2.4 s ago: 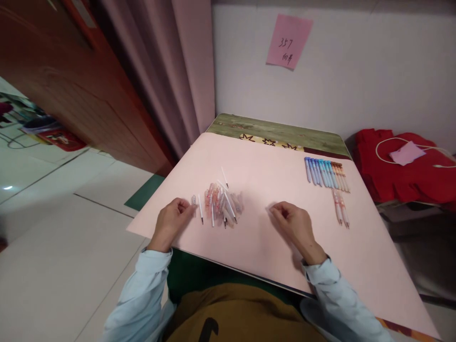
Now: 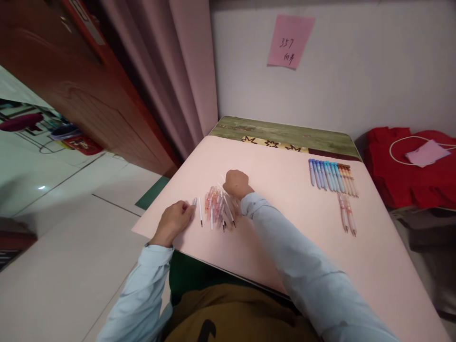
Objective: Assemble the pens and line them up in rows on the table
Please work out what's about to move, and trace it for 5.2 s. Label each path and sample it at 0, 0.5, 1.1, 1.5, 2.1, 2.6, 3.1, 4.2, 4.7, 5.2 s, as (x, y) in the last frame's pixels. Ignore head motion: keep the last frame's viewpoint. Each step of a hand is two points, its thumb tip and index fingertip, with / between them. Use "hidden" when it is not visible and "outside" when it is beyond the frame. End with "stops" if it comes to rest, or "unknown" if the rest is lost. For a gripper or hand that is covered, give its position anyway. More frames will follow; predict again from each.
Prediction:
white pen refill: (235, 177) (259, 175) (283, 192) (296, 194) (299, 198) (291, 202) (246, 207) (297, 199) (319, 195) (327, 191)
translucent pen barrel with clip: (195, 203) (195, 203) (245, 204) (262, 205) (262, 212) (269, 218) (259, 244) (268, 200) (268, 209) (267, 207)
translucent pen grip section: (242, 202) (242, 202) (242, 202) (242, 202) (242, 202) (242, 202) hidden (280, 197) (281, 203) (281, 206)
left hand: (193, 206)/(189, 214) (196, 208)/(190, 213) (247, 204)/(246, 207) (265, 208)/(262, 205) (264, 208)/(264, 209) (275, 224)/(273, 222) (263, 250)/(262, 244) (280, 196)/(279, 202) (286, 208)/(280, 209) (286, 213)/(282, 211)
right hand: (228, 185)/(228, 180) (258, 181)/(259, 178) (279, 190)/(278, 195) (294, 190)/(293, 188) (296, 190)/(292, 198) (287, 196)/(285, 198) (242, 218)/(242, 196) (281, 209)/(285, 191) (313, 190)/(306, 190) (330, 185)/(318, 191)

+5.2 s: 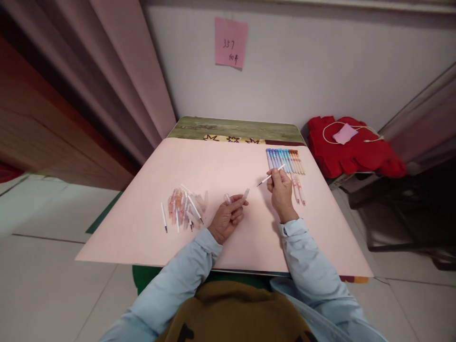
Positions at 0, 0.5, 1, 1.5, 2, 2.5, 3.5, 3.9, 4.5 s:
white pen refill: (271, 174) (268, 177) (267, 177) (263, 176) (260, 167) (241, 179) hidden hidden hidden
translucent pen barrel with clip: (229, 199) (231, 200) (234, 199) (242, 179) (232, 173) (223, 170) (235, 171) stops
translucent pen grip section: (244, 197) (250, 197) (253, 198) (256, 181) (255, 178) (248, 182) (252, 178) stops
left hand: (244, 200)/(243, 200) (247, 201)/(246, 200) (252, 204)/(249, 201) (258, 179)/(254, 179) (239, 170)/(242, 174) (222, 166)/(225, 166) (240, 169)/(239, 169) (240, 169)/(239, 171) (238, 168)/(235, 169)
right hand: (275, 169)/(269, 176) (271, 171)/(265, 179) (269, 171)/(263, 181) (270, 169)/(261, 169) (256, 176)/(255, 179) (247, 186)/(247, 188) (251, 181)/(254, 179) (253, 178)/(251, 186) (250, 179)/(253, 180)

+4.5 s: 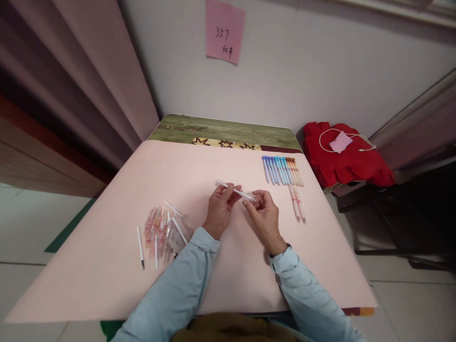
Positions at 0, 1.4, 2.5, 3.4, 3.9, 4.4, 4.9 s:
translucent pen barrel with clip: (228, 187) (229, 187) (230, 188) (237, 188) (288, 195) (293, 202) (294, 212)
translucent pen grip section: (249, 198) (247, 200) (244, 200) (244, 204) (293, 210) (296, 214) (297, 220)
left hand: (234, 186)/(231, 186) (236, 187)/(234, 188) (237, 188)/(237, 191) (243, 191)/(240, 193) (243, 194)/(243, 194) (249, 210)/(250, 208) (254, 253)/(255, 253)
right hand: (248, 200)/(251, 199) (245, 202)/(249, 201) (250, 198)/(244, 212) (243, 206)/(245, 206) (294, 208)/(295, 208) (296, 212)/(298, 211) (280, 213)/(280, 214)

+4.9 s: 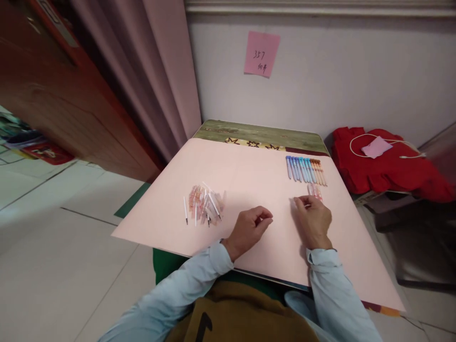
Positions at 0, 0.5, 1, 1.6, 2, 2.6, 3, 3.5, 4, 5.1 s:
white pen refill: (214, 206) (214, 206) (214, 206) (214, 206) (215, 205) (234, 200) (248, 197) (243, 198) (269, 186) (261, 193)
translucent pen grip section: hidden hidden hidden hidden hidden hidden hidden hidden (241, 202) (258, 200)
left hand: (270, 219)/(271, 220) (172, 196)/(170, 195) (189, 204)/(188, 205) (194, 204)/(192, 206) (188, 197)/(186, 197) (198, 198)/(198, 198) (210, 211)/(207, 202) (217, 211)/(216, 203) (245, 206)/(242, 199) (259, 207)/(259, 202)
right hand: (298, 199)/(298, 202) (231, 215)/(233, 218) (219, 218)/(223, 222) (220, 218)/(223, 221) (224, 217)/(225, 221) (240, 211)/(241, 217) (255, 206)/(257, 209) (248, 203)/(251, 206) (266, 189)/(265, 189) (263, 194)/(261, 196)

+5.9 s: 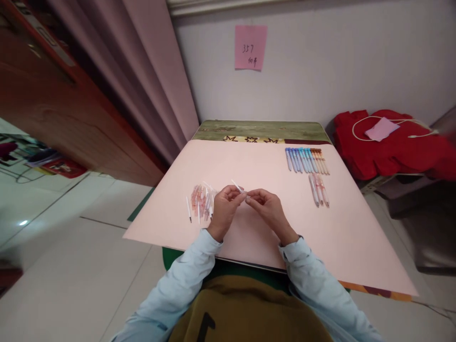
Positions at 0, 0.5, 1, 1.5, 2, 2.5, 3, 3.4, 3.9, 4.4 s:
white pen refill: (238, 187) (242, 186) (242, 186) (248, 181) (267, 184) (265, 184) hidden hidden hidden hidden
translucent pen grip section: (244, 195) (247, 194) (247, 194) (252, 190) (274, 193) (271, 191) (272, 188) (277, 187) stops
translucent pen barrel with clip: hidden hidden (208, 197) (217, 179) (249, 170) (252, 169) (259, 173) stops
left hand: (245, 193)/(242, 191) (202, 205)/(201, 203) (212, 206)/(206, 207) (222, 184)/(218, 185) (251, 168)/(252, 170) (255, 167)/(254, 170) (264, 173)/(261, 173) (263, 175)/(264, 178) stops
right hand: (246, 200)/(247, 197) (249, 197)/(249, 198) (248, 198)/(248, 198) (253, 193)/(253, 194) (275, 195)/(275, 197) (273, 195)/(273, 198) (274, 192)/(273, 194) (279, 191)/(279, 186) (281, 189)/(279, 195) (279, 189)/(280, 193)

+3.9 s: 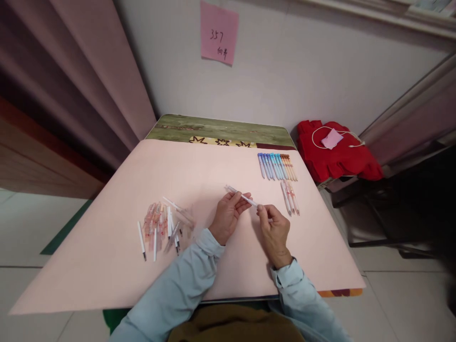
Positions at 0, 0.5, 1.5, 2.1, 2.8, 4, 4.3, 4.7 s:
left hand: (242, 192)/(241, 195) (240, 192)/(239, 194) (242, 192)/(240, 194) (243, 192)/(241, 194) (245, 193)/(243, 196) (227, 186)/(232, 186) (233, 188)/(232, 182) (234, 189)/(227, 182)
right hand: (260, 208)/(258, 212) (259, 208)/(259, 210) (260, 208)/(256, 215) (253, 210)/(257, 209) (256, 209)/(252, 221) (255, 211)/(255, 211) stops

